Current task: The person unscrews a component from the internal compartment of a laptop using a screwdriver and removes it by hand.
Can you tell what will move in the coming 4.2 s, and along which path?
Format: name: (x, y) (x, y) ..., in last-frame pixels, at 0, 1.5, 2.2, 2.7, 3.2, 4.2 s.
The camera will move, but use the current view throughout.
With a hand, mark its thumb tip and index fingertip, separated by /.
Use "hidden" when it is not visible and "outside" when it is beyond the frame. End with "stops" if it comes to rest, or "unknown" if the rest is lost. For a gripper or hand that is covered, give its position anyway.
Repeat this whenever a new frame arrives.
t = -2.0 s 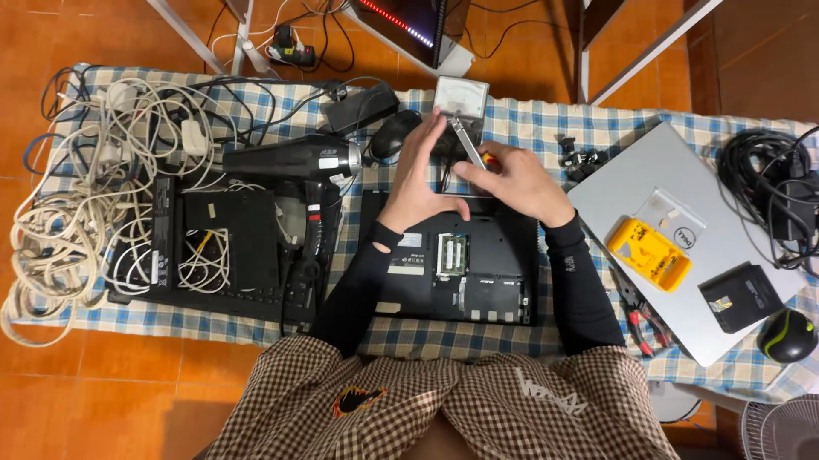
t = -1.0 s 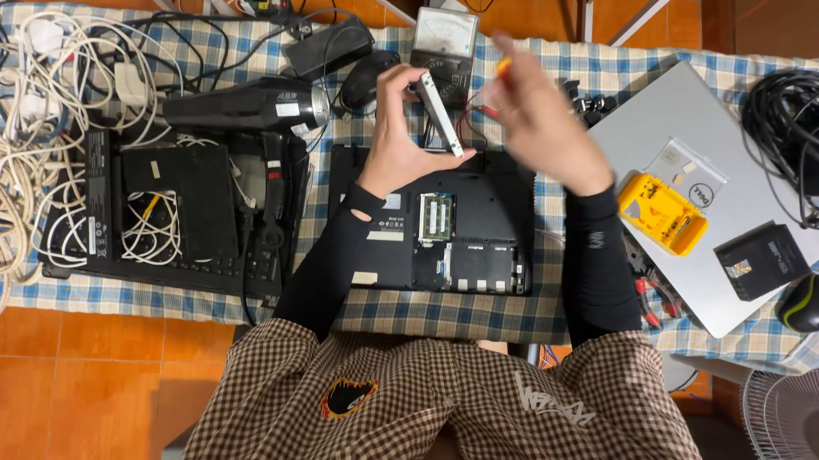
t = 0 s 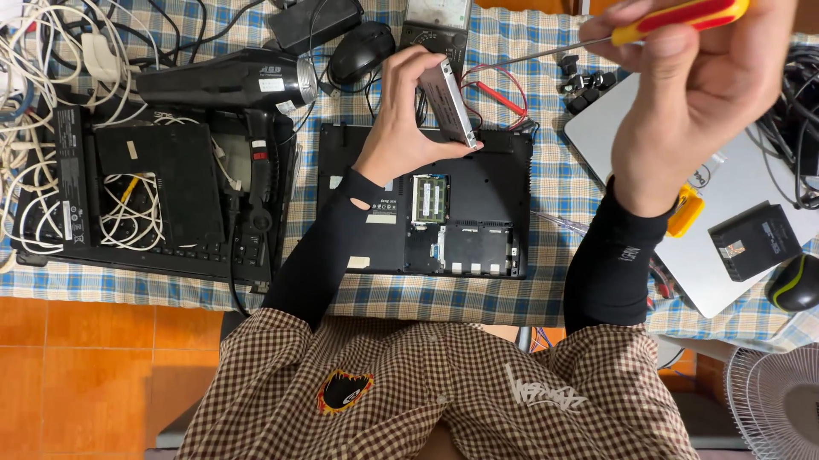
silver laptop drive in metal bracket: (449, 105) (463, 126) (467, 133) (466, 131) (464, 123) (464, 122)
red and yellow screwdriver: (617, 36) (582, 40) (610, 39) (611, 28) (601, 23) (599, 27)
left hand: (473, 147)/(439, 59) (475, 176)/(468, 80) (476, 178)/(482, 127) (475, 180)/(482, 124) (476, 171)/(484, 111) (476, 173)/(483, 112)
right hand: (673, 20)/outside (619, 16)/outside (638, 29)/outside (652, 10)/outside (634, 13)/outside (591, 21)/outside

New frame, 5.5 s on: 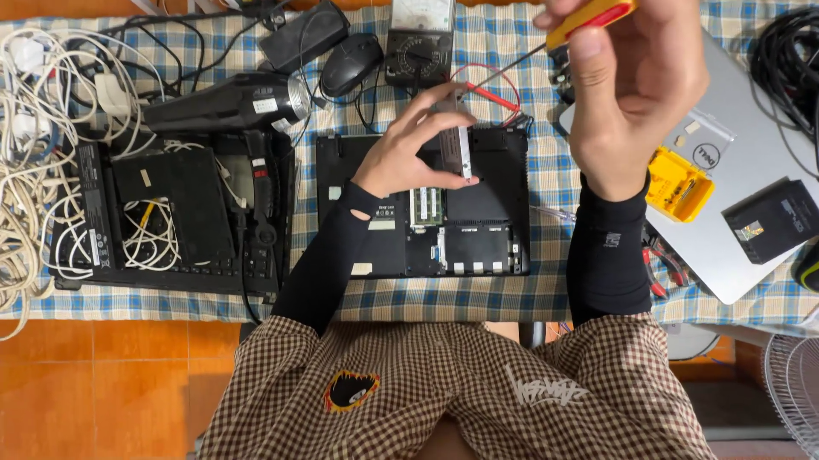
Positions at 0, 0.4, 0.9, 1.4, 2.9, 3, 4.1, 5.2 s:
red and yellow screwdriver: (550, 42) (544, 41) (545, 49) (542, 58) (546, 53) (541, 55) (525, 59) (543, 38)
right hand: (576, 35)/outside (557, 29)/outside (554, 37)/outside (541, 52)/(576, 5) (548, 49)/outside (552, 53)/outside (526, 53)/(553, 6) (551, 32)/outside

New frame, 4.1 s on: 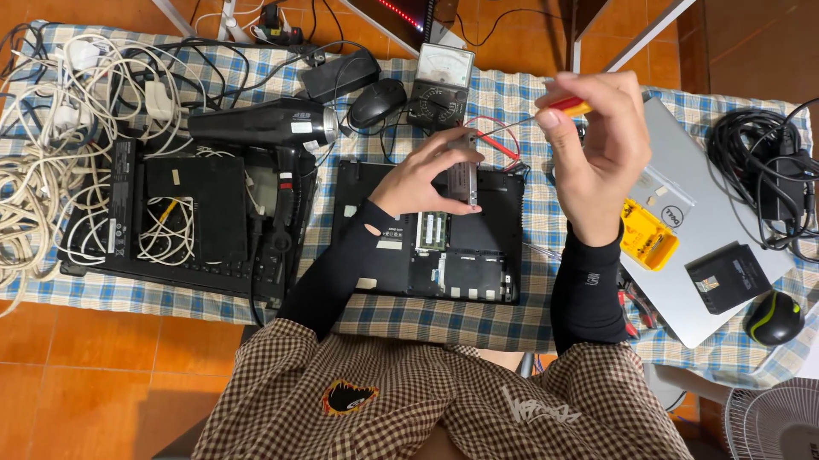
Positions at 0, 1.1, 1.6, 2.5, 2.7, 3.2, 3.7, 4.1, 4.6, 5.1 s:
silver laptop drive in metal bracket: (462, 172) (462, 169) (459, 171) (463, 173) (465, 178) (464, 180) (490, 175) (478, 191) (429, 183) (425, 186)
red and yellow screwdriver: (540, 115) (554, 102) (544, 109) (553, 105) (552, 108) (556, 109) (607, 107) (564, 113) (490, 114) (490, 122)
left hand: (473, 210)/(479, 161) (473, 208)/(475, 159) (473, 210)/(472, 160) (475, 212)/(478, 166) (472, 215)/(479, 170) (476, 216)/(481, 170) (494, 209)/(511, 178) (487, 222)/(487, 177) (439, 219)/(441, 173) (437, 221)/(438, 176)
right hand: (541, 111)/(564, 81) (560, 98)/(580, 60) (543, 105)/(572, 69) (567, 98)/(592, 64) (557, 103)/(582, 72) (559, 101)/(588, 70) (589, 120)/(621, 88) (570, 116)/(586, 74) (498, 117)/(511, 94) (501, 116)/(525, 97)

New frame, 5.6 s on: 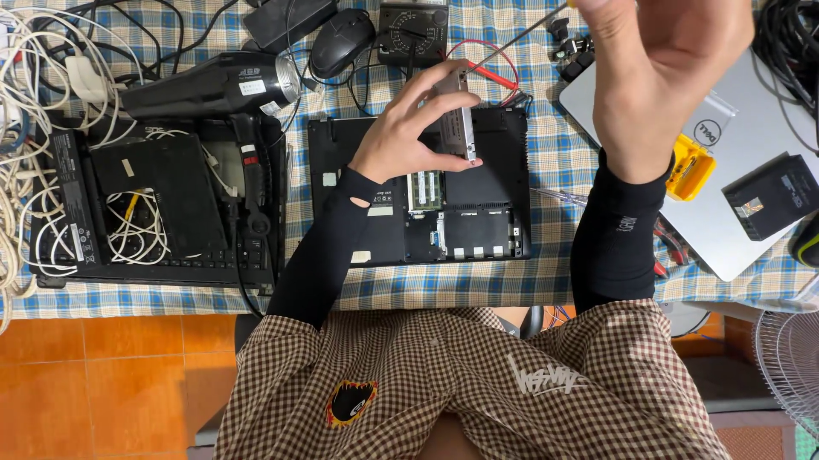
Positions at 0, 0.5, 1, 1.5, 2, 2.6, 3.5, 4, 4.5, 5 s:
red and yellow screwdriver: (569, 4) (549, 20) (547, 28) (575, 35) (567, 34) (562, 23) (583, 7) stops
left hand: (474, 165)/(473, 106) (471, 165)/(466, 100) (472, 168)/(450, 90) (476, 155)/(461, 102) (477, 154)/(471, 101) (473, 163)/(472, 107) (473, 163)/(471, 104) (472, 161)/(469, 103) (471, 159)/(468, 100) (473, 159)/(458, 89)
right hand: (592, 3)/outside (601, 28)/outside (599, 27)/outside (591, 52)/outside (590, 50)/(653, 5) (609, 9)/outside outside outside outside (612, 1)/outside

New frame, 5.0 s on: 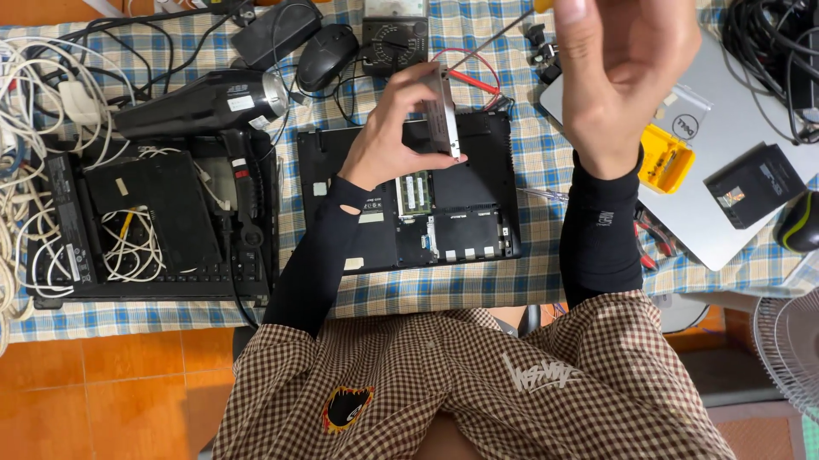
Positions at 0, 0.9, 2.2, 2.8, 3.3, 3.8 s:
red and yellow screwdriver: (539, 5) (517, 27) (526, 12) (526, 15) (499, 31) hidden
left hand: (458, 162)/(439, 95) (457, 161)/(452, 105) (456, 161)/(450, 113) stops
right hand: (567, 1)/outside (549, 21)/(578, 4) (539, 14)/outside (546, 13)/outside (534, 18)/(551, 10) unknown

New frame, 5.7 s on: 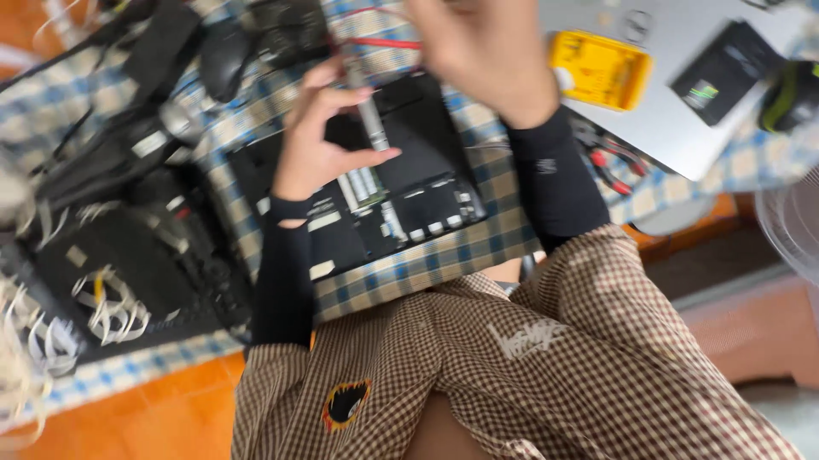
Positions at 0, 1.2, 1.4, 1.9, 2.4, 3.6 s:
silver laptop drive in metal bracket: (366, 109) (364, 112) (368, 115) (359, 120) (355, 123) (351, 125)
red and yellow screwdriver: hidden hidden hidden (712, 56) (744, 82) (729, 106)
left hand: (392, 150)/(362, 95) (388, 153)/(357, 100) (392, 152)/(361, 99) (387, 157)/(359, 103) (382, 161)/(354, 107) (382, 164)/(353, 108)

